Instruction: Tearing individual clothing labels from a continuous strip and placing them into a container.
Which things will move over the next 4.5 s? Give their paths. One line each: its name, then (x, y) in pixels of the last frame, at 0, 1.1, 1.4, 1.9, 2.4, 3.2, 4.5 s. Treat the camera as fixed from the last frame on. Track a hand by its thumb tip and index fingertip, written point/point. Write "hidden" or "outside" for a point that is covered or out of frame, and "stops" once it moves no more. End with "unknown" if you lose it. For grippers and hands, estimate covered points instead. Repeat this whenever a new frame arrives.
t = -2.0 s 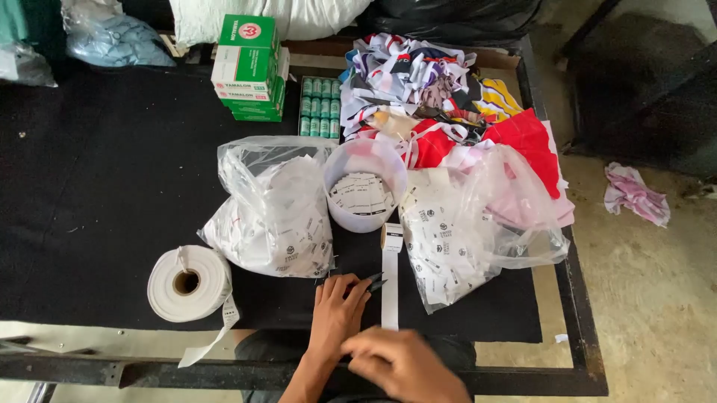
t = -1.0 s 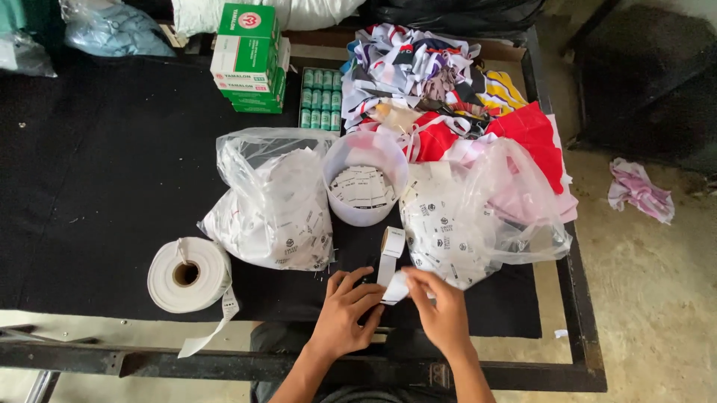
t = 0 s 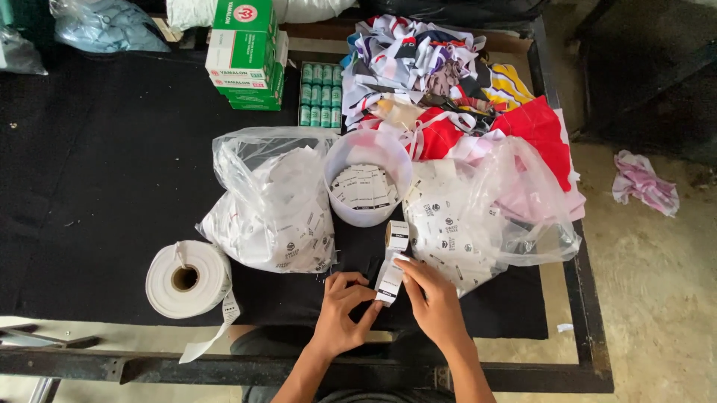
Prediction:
right hand: (405, 279)/(395, 261) (390, 304)/(381, 294) (390, 305)/(385, 292) (388, 304)/(385, 297) (388, 304)/(384, 297) (388, 307)/(384, 303) (389, 307)/(390, 307)

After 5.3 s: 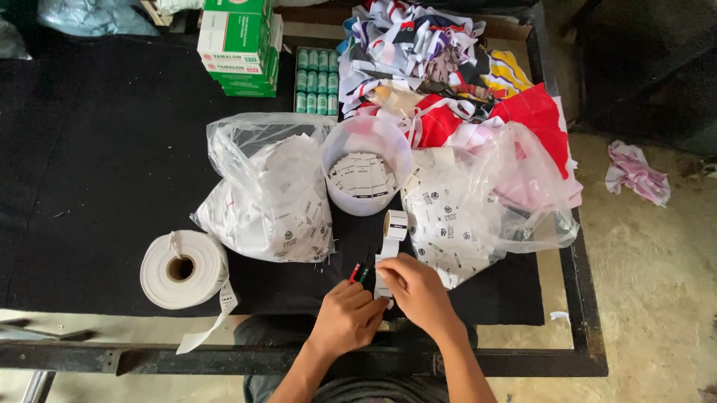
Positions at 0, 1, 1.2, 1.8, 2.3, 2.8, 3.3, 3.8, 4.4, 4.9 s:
small roll of white labels with unwound strip: (390, 249) (393, 233) (383, 270) (389, 250) stops
black and green thread snips: (362, 269) (352, 251) (370, 253) (407, 282) (403, 309) (411, 313) (401, 312) stops
left hand: (382, 303)/(384, 307) (386, 305)/(388, 306) (382, 303)/(385, 304) (373, 290)/(377, 289) (377, 296)/(381, 294) (368, 285)/(371, 283) (366, 287)/(374, 282) (359, 288)/(382, 284) (365, 290)/(383, 293) (364, 291)/(386, 292)
right hand: (381, 273)/(376, 268) (354, 254)/(360, 257) (368, 249)/(374, 240) (403, 287)/(394, 274) (383, 308)/(385, 303) (387, 306)/(384, 304) (380, 308)/(382, 311) stops

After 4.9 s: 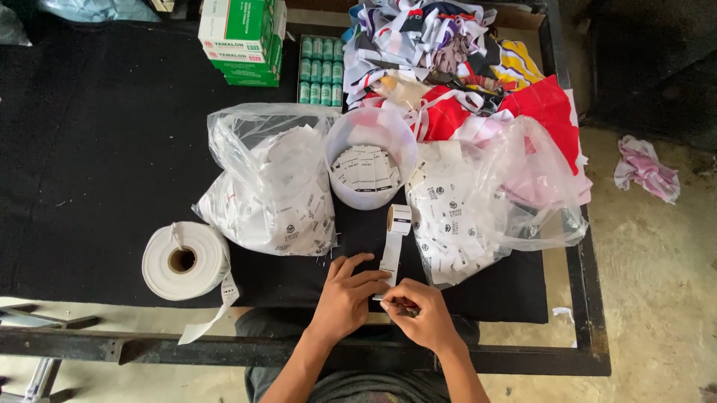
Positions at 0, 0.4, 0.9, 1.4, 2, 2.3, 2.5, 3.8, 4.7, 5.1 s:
black and green thread snips: (402, 306) (404, 304) (406, 299) (409, 298) (414, 301) (407, 289) (401, 293) stops
left hand: (366, 286)/(388, 288) (368, 300)/(386, 292) (381, 287)/(384, 284) (380, 287)/(382, 288) (385, 293)/(387, 284) (376, 283)/(382, 277) (373, 281)/(380, 276) (371, 278)/(376, 277) (376, 284)/(378, 280) (383, 293)/(386, 285)
right hand: (383, 304)/(384, 305) (386, 300)/(385, 301) (387, 296)/(386, 295) (390, 294)/(391, 298) (391, 295)/(388, 289) (398, 293)/(388, 279) (394, 297)/(384, 291) (398, 288)/(387, 303) (396, 289)/(405, 315) (392, 292)/(399, 315)

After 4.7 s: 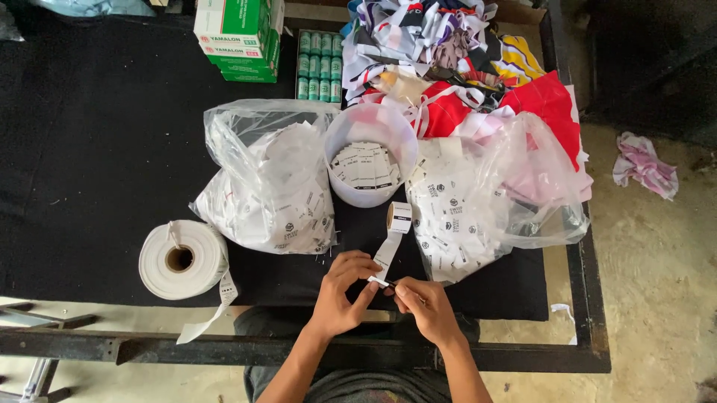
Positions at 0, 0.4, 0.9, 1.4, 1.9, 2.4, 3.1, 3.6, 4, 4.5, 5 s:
left hand: (377, 282)/(379, 278) (384, 291)/(386, 283) (380, 288)/(383, 287) (384, 287)/(384, 291) (382, 285)/(385, 285) (380, 287)/(385, 285) (382, 293)/(385, 292) (380, 295)/(384, 297) stops
right hand: (397, 287)/(406, 312) (393, 290)/(399, 313) (395, 290)/(405, 314) (397, 289)/(406, 314) (398, 286)/(396, 309) (395, 290)/(400, 310) (393, 292)/(394, 312) (390, 290)/(390, 315) (390, 293)/(396, 316) (388, 294)/(396, 318) (387, 288)/(391, 314)

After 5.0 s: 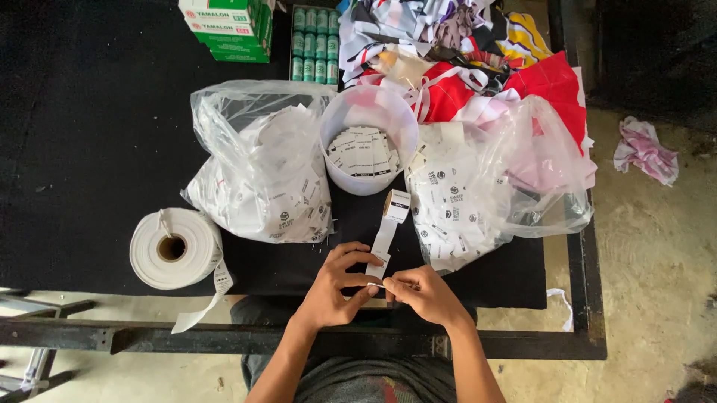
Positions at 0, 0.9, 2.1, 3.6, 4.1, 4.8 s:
black and green thread snips: (392, 288) (392, 288) (401, 287) (401, 287) (395, 286) (404, 275)
right hand: (385, 277)/(388, 304) (389, 276)/(395, 302) (396, 287)/(394, 299) (385, 285)/(393, 300) (390, 281)/(400, 301) (412, 268)/(400, 285)

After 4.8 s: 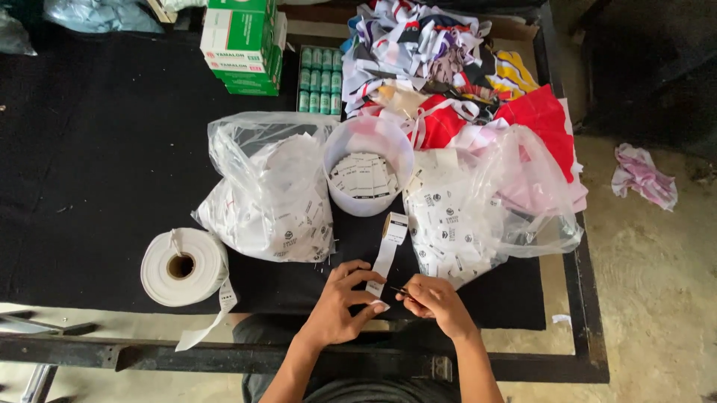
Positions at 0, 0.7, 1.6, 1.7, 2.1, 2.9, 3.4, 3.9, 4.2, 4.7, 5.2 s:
black and green thread snips: (403, 293) (408, 280) (414, 282) (415, 281) (414, 281) (396, 281) (392, 285) stops
left hand: (386, 307)/(382, 309) (382, 295)/(384, 294) (361, 262)/(366, 253) (365, 263)/(363, 246) (370, 265)/(353, 258) (375, 278)/(376, 274) (379, 277)/(378, 294) (380, 282)/(381, 297) (380, 284)/(383, 295) (381, 285)/(382, 295) (377, 284)/(377, 294)
right hand: (410, 287)/(399, 304) (408, 293)/(408, 270) (408, 283)/(409, 265) (407, 283)/(408, 265) (408, 283)/(409, 264) (393, 287)/(390, 270) (389, 290)/(385, 279) (387, 293)/(383, 283) stops

